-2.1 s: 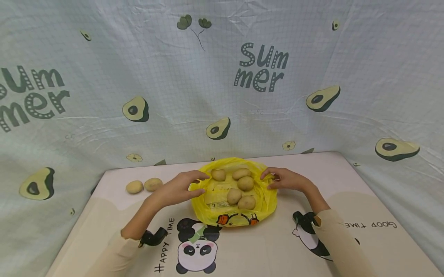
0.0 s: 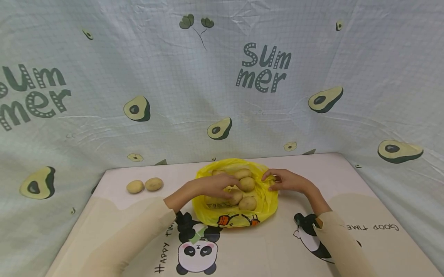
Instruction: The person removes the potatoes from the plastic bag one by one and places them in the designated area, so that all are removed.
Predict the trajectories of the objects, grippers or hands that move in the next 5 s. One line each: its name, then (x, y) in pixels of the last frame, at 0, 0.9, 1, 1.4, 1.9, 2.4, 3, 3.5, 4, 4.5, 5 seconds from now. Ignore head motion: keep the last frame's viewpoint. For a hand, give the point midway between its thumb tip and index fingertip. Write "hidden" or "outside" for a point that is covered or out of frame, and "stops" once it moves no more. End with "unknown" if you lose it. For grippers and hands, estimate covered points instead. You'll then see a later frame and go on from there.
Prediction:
small yellow potato: (237, 197) (236, 198) (237, 198) (236, 198) (235, 195) (233, 189) (226, 185) (225, 185) (220, 185) (213, 187) (210, 188)
left hand: (235, 194) (238, 201) (237, 201) (236, 202) (235, 201) (235, 198) (233, 192) (230, 189) (226, 188) (219, 190) (215, 190)

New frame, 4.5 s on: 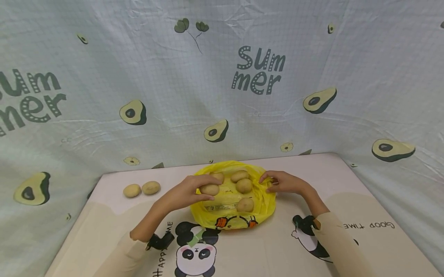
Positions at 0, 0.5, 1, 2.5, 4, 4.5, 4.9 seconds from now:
small yellow potato: (210, 189) (206, 190) (203, 192) (182, 186) (169, 181) stops
left hand: (216, 192) (212, 192) (209, 195) (187, 189) (174, 181) stops

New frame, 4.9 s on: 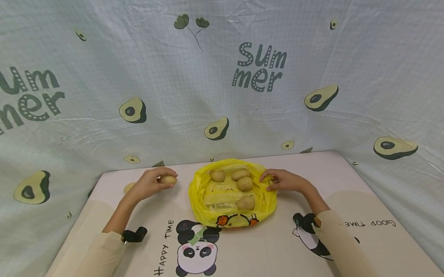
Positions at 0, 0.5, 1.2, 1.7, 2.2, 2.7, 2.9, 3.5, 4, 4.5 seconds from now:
left hand: (173, 181) (172, 182) (173, 182) (171, 184) (171, 186) (171, 186) (171, 185) (183, 175) (202, 174) (231, 189)

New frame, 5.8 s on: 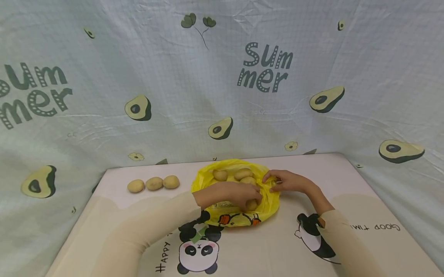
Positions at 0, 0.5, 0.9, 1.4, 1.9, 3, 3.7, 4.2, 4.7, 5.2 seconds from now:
oblong yellow potato: (251, 204) (251, 202) (250, 201) (248, 198) (246, 192) (232, 188) (220, 187) (216, 190) (212, 188) (205, 188)
left hand: (250, 209) (250, 207) (251, 206) (248, 204) (248, 198) (239, 192) (227, 191) (223, 193) (219, 191) (212, 190)

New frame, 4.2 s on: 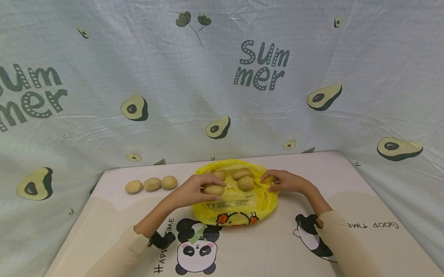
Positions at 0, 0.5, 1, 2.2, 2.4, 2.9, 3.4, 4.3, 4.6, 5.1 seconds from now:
oblong yellow potato: (214, 189) (209, 188) (203, 188) (177, 190) (171, 191) (154, 196) (146, 197) (126, 196) stops
left hand: (220, 193) (217, 191) (210, 190) (184, 191) (179, 192) (162, 195) (154, 195) (133, 194) (131, 195) (129, 195)

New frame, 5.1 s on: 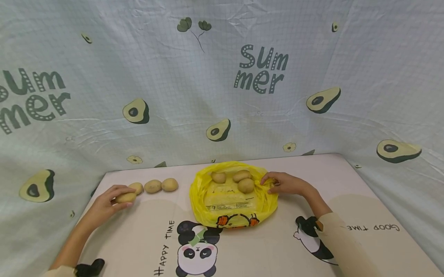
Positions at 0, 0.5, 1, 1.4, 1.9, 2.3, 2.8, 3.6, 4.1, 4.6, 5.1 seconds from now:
left hand: (130, 197) (132, 199) (131, 202) (135, 203) (136, 202) (133, 203) (143, 192) (182, 190) (196, 187) (201, 183) (210, 180)

